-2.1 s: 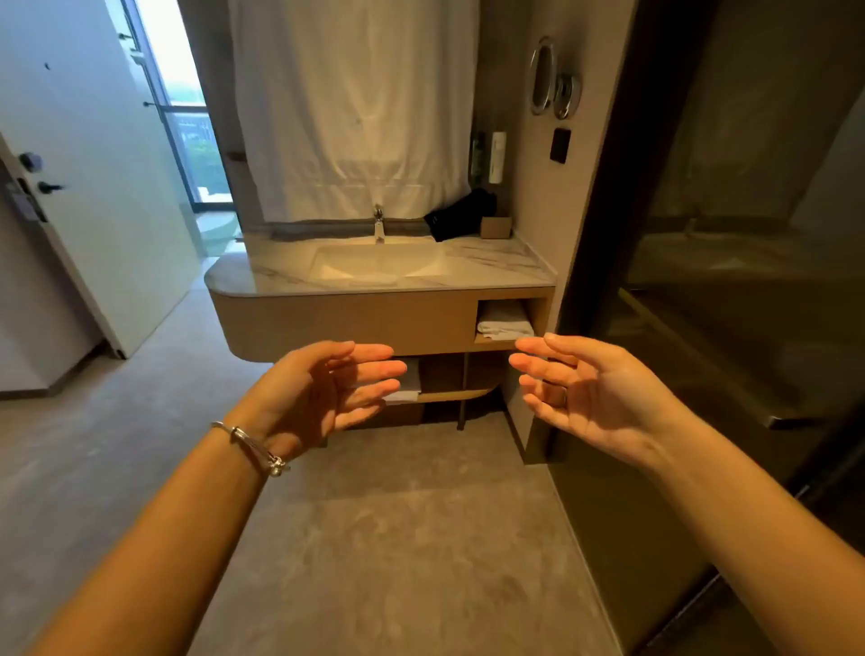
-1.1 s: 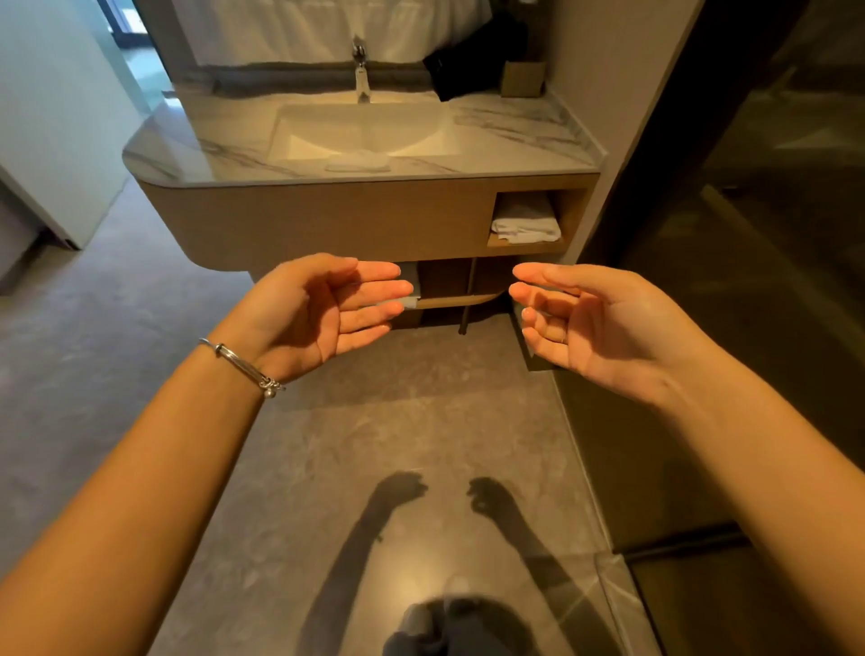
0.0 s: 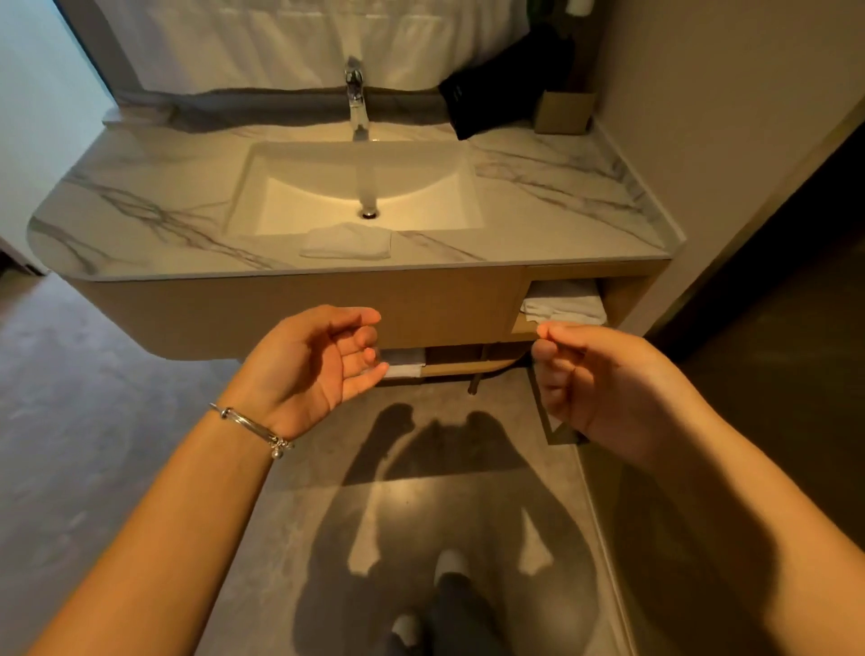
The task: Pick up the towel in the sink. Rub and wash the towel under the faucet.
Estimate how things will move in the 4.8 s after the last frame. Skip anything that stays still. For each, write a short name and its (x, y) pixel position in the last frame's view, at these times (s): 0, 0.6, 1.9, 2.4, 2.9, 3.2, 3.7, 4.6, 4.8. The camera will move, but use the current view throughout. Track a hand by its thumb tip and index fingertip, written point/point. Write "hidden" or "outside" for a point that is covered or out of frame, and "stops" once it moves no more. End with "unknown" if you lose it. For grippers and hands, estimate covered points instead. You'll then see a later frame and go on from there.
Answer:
small white towel: (347, 243) (347, 243) (347, 243) (347, 246) (341, 188) (336, 129) (348, 160) (351, 171) (352, 173)
left hand: (362, 313)/(381, 316) (361, 173)/(360, 167) (328, 185)/(332, 193) (337, 228)/(334, 233) (328, 175)/(330, 178) (329, 123)/(327, 125) (338, 162)/(340, 169) (339, 165)/(356, 174) (361, 160)/(354, 171)
right hand: (543, 333)/(541, 338) (476, 165)/(477, 170) (382, 115)/(382, 117) (367, 219)/(384, 232) (362, 191)/(357, 194) (356, 119)/(356, 133) (361, 168)/(360, 151) (362, 166)/(368, 170) (368, 203)/(370, 173)

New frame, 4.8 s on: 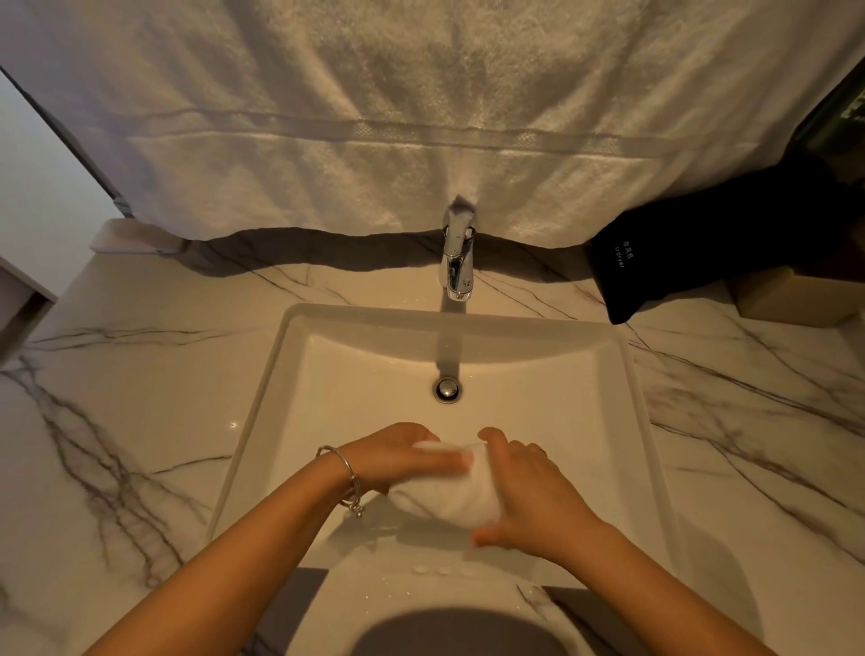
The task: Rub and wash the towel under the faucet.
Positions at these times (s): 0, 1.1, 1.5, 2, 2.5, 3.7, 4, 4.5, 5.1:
small white towel: (449, 490) (472, 425) (476, 418) (537, 407) (492, 405) (509, 415) (503, 409) (538, 403) (488, 403)
left hand: (469, 466)/(451, 468) (434, 412)/(456, 395) (446, 434)/(453, 436) (504, 328)/(491, 313) (461, 423)/(469, 419) (472, 416)/(483, 405) (489, 444)/(498, 441) (479, 389)/(483, 359) (465, 420)/(477, 424)
right hand: (470, 540)/(476, 444) (479, 473)/(474, 429) (485, 435)/(480, 389) (553, 347)/(451, 409) (502, 419)/(504, 379) (517, 440)/(512, 398) (505, 415)/(499, 370) (519, 367)/(489, 407) (503, 405)/(495, 366)

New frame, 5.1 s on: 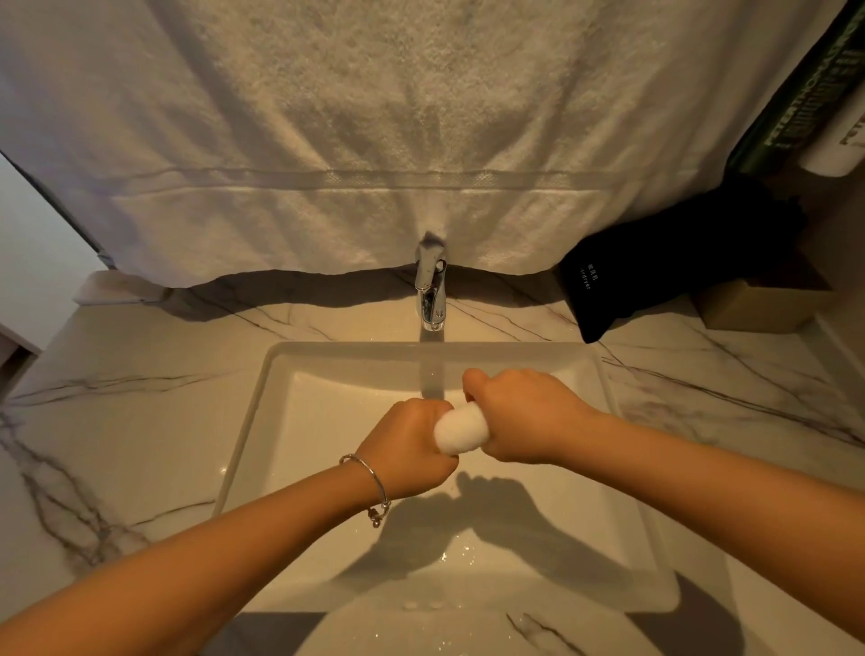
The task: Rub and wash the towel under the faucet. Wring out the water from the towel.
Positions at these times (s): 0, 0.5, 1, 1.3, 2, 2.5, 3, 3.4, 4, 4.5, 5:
small white towel: (461, 429) (449, 394) (452, 403) (454, 406) (492, 404) (479, 426) (472, 429) (471, 437) (484, 397) (439, 472) (429, 461)
left hand: (443, 447)/(453, 450) (456, 435)/(454, 424) (460, 443)/(457, 431) (459, 449)/(453, 436) (453, 398)/(442, 399) (465, 396)/(469, 382) (461, 431)/(461, 398) (447, 401)/(427, 363) (431, 394)/(417, 391) (440, 390)/(462, 375) (364, 319)/(392, 309)
right hand: (479, 430)/(469, 392) (461, 395)/(459, 348) (461, 404)/(463, 360) (461, 405)/(464, 365) (492, 448)/(496, 425) (477, 459)/(469, 438) (490, 447)/(485, 452) (506, 401)/(483, 434) (533, 409)/(524, 422) (456, 420)/(450, 394) (476, 477)/(477, 470)

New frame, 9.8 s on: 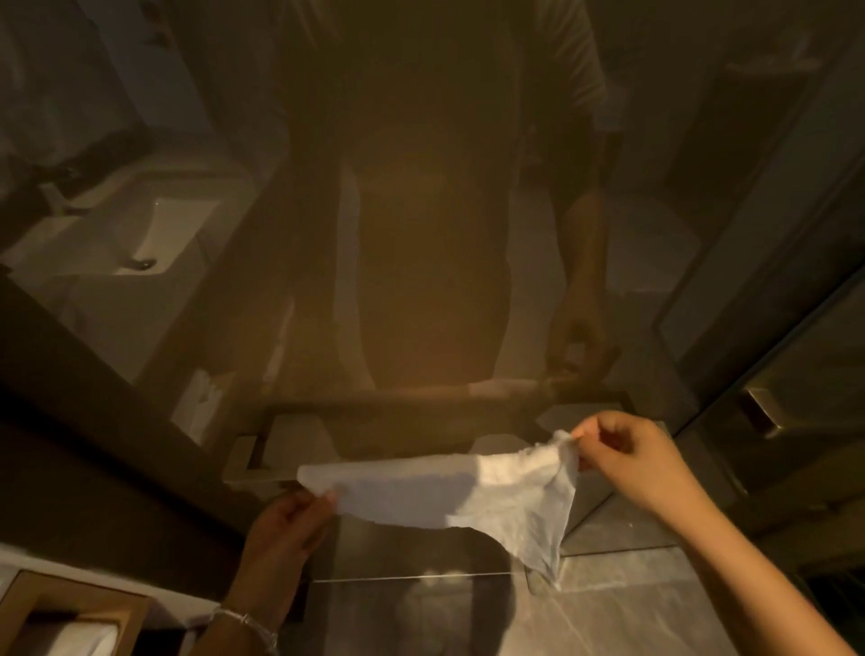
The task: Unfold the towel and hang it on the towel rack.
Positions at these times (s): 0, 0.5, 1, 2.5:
small white towel: (450, 492) (434, 480) (436, 492) (438, 493)
left hand: (328, 490)/(335, 489) (295, 511)/(307, 496) (306, 499)/(313, 475) (316, 511)/(312, 505)
right hand: (571, 436)/(568, 450) (599, 448)/(594, 461) (554, 484)/(546, 481) (569, 520)/(562, 516)

